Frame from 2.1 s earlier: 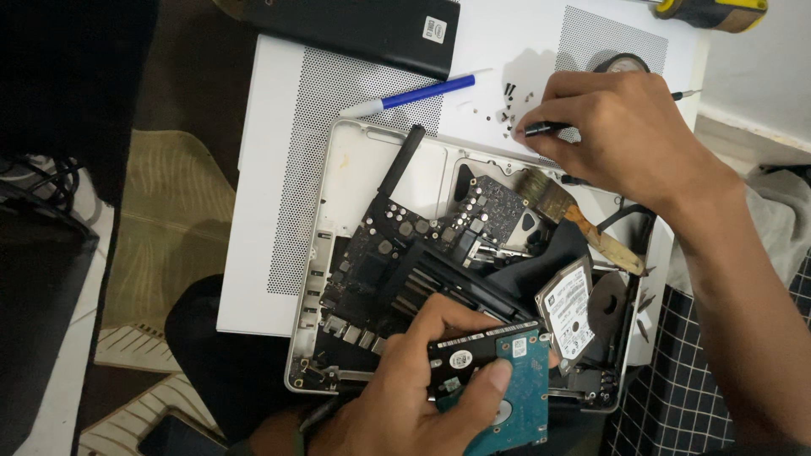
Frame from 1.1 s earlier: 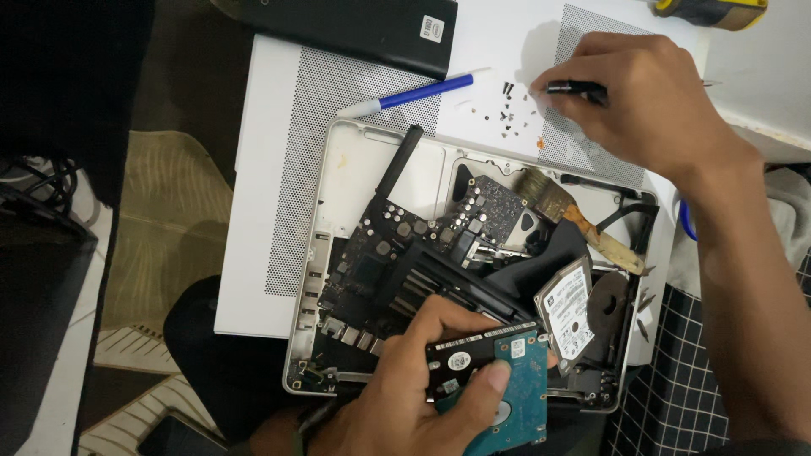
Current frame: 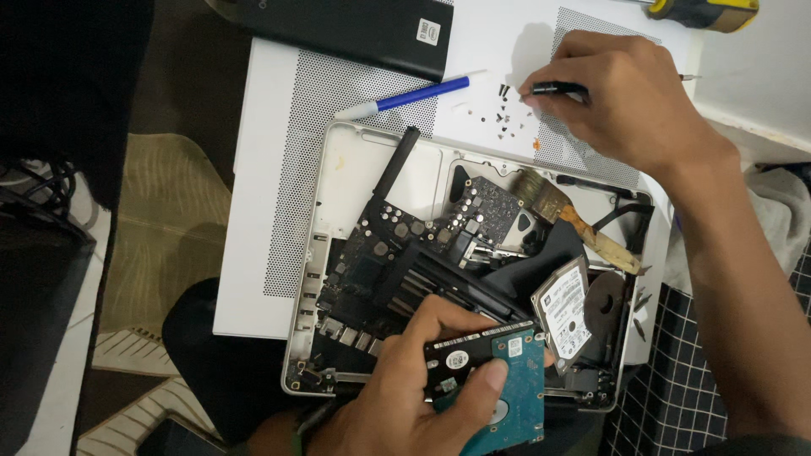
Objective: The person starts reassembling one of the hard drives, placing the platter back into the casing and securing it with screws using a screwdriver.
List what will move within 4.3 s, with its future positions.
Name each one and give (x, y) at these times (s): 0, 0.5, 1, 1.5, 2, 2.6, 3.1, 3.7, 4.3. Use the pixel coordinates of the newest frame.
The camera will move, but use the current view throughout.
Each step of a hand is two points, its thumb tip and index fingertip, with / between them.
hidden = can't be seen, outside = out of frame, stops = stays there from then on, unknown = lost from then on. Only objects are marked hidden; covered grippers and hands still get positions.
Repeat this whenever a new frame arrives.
hard drive with teal circuit board: (493, 385) (489, 386) (494, 445) outside outside outside outside outside outside
black precision screwdriver: (606, 85) (611, 79) outside outside outside outside outside outside outside
left hand: (498, 364)/(498, 326) (493, 361)/(492, 326) (499, 425)/(501, 369) outside outside outside outside outside outside
right hand: (534, 100)/(526, 86) (547, 93)/(547, 79) outside/(637, 452) outside outside outside outside outside outside

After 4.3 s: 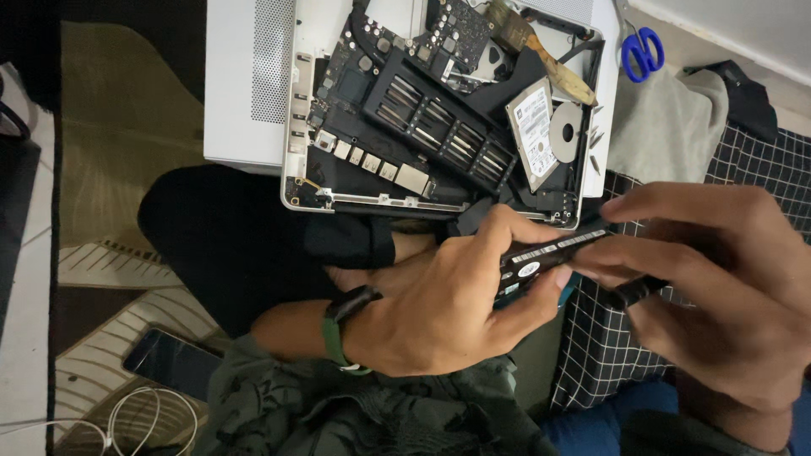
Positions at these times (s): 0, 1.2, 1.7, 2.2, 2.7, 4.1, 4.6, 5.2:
hard drive with teal circuit board: (542, 263) (540, 260) (541, 266) (532, 289) (529, 287) (530, 276) (542, 277) (537, 287)
black precision screwdriver: (644, 286) (639, 261) (662, 208) (632, 199) (628, 196) (652, 186) (679, 227) (715, 283)
left hand: (562, 284)/(549, 239) (561, 272)/(546, 227) (559, 273)/(545, 227) (558, 265)/(556, 244) (555, 254)/(545, 232) (552, 245)/(546, 225) (562, 252)/(559, 230) (560, 250)/(547, 229)
right hand: (616, 287)/(592, 243) (622, 260)/(580, 246) (575, 263)/(564, 244) (571, 253)/(558, 243) (566, 248)/(554, 231) (629, 218)/(585, 183) unknown

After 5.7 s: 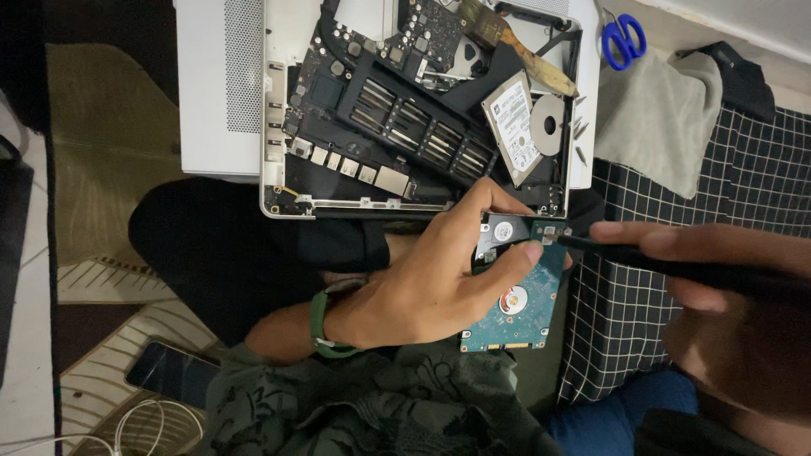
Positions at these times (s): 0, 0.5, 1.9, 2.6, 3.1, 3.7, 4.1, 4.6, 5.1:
hard drive with teal circuit board: (514, 282) (513, 282) (512, 278) (511, 275) (511, 275) (511, 272) (512, 272) (508, 254) (502, 235)
black precision screwdriver: (684, 266) (682, 266) (668, 280) (654, 271) (655, 280) (651, 280) (658, 283) (680, 258) (684, 215)
left hand: (534, 254)/(532, 226) (535, 248)/(527, 223) (531, 248)/(522, 221) (528, 252)/(525, 217) (529, 252)/(519, 220) (527, 254)/(521, 223) (529, 253)/(518, 234) (526, 228)/(512, 209) (517, 201)/(504, 183)
right hand: (700, 293)/(650, 249) (681, 281)/(646, 242) (621, 303)/(634, 273) (668, 331)/(681, 285) (677, 343)/(657, 295) (671, 345)/(658, 274) (646, 336)/(660, 284) (646, 287)/(693, 258) (692, 214)/(659, 196)

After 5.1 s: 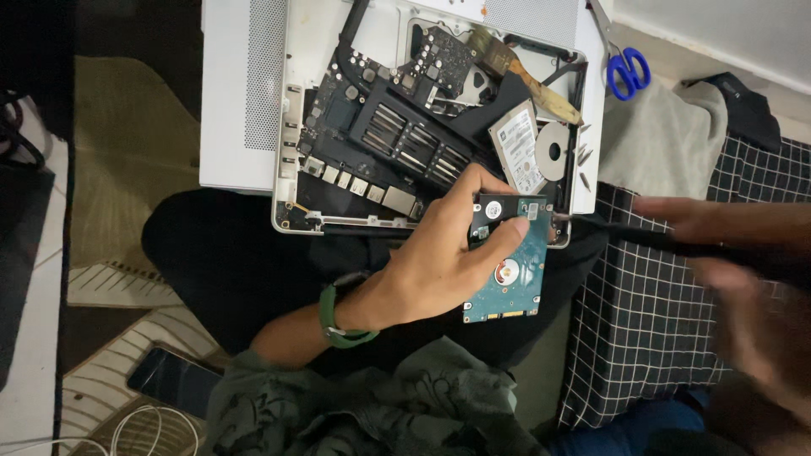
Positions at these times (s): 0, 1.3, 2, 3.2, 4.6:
hard drive with teal circuit board: (506, 257) (490, 225) (486, 212) (486, 227) (494, 243)
black precision screwdriver: (684, 244) (594, 159) outside (602, 158) (610, 196)
left hand: (521, 225)/(509, 206) (507, 199)/(494, 185) (498, 180)/(483, 173) (500, 199)/(494, 187) (509, 234)/(504, 204)
right hand: (692, 244)/(660, 224) (545, 175)/(523, 170) outside (542, 189)/(527, 175) (544, 223)/(525, 196)

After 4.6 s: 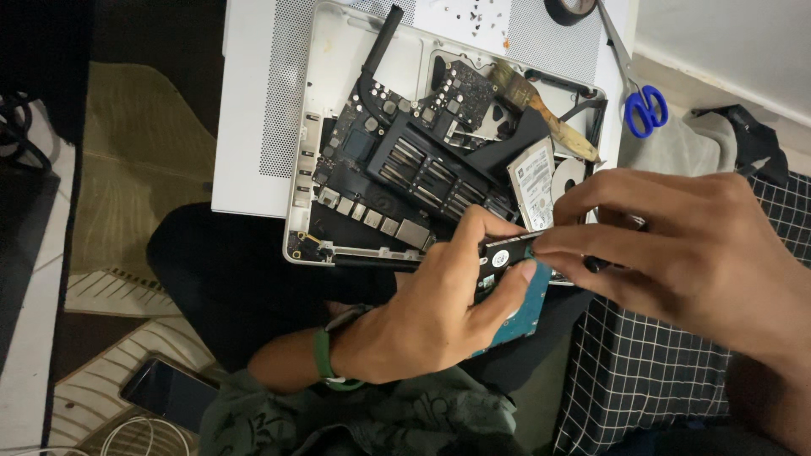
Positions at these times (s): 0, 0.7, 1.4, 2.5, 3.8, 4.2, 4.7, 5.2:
hard drive with teal circuit board: (511, 289) (511, 289) (512, 288) (514, 285) (516, 281) (519, 277) (524, 290) (523, 326)
black precision screwdriver: (634, 251) (637, 251) (684, 231) (677, 235) (670, 238) (662, 251) (641, 246) (626, 225)
left hand: (528, 282)/(522, 248) (524, 282)/(522, 243) (529, 277)/(518, 243) (532, 278)/(521, 245) (532, 277)/(520, 241) (534, 278)/(522, 237) (541, 290)/(534, 252) (545, 298)/(531, 273)
right hand: (562, 271)/(545, 242) (552, 272)/(543, 250) (558, 264)/(545, 254) (540, 270)/(545, 247) (545, 265)/(549, 244) (553, 270)/(557, 242) (557, 282)/(550, 246) (560, 287)/(537, 272)

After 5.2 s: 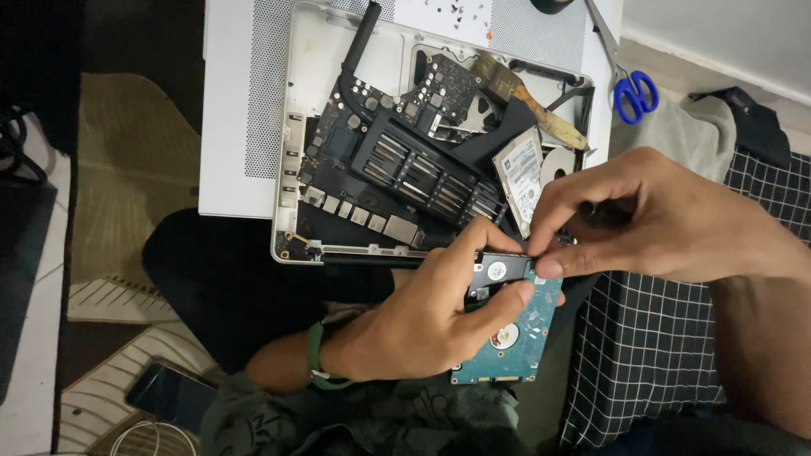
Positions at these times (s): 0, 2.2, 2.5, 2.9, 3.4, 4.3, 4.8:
black precision screwdriver: (608, 213) (735, 343) (702, 372) (681, 331) (682, 328) (684, 323) (686, 331)
right hand: (544, 278)/(522, 264) (766, 372)/(713, 329) (742, 366)/(667, 352) (674, 320)/(602, 301) (680, 362)/(637, 298) (682, 365)/(645, 294) (707, 367)/(647, 304)

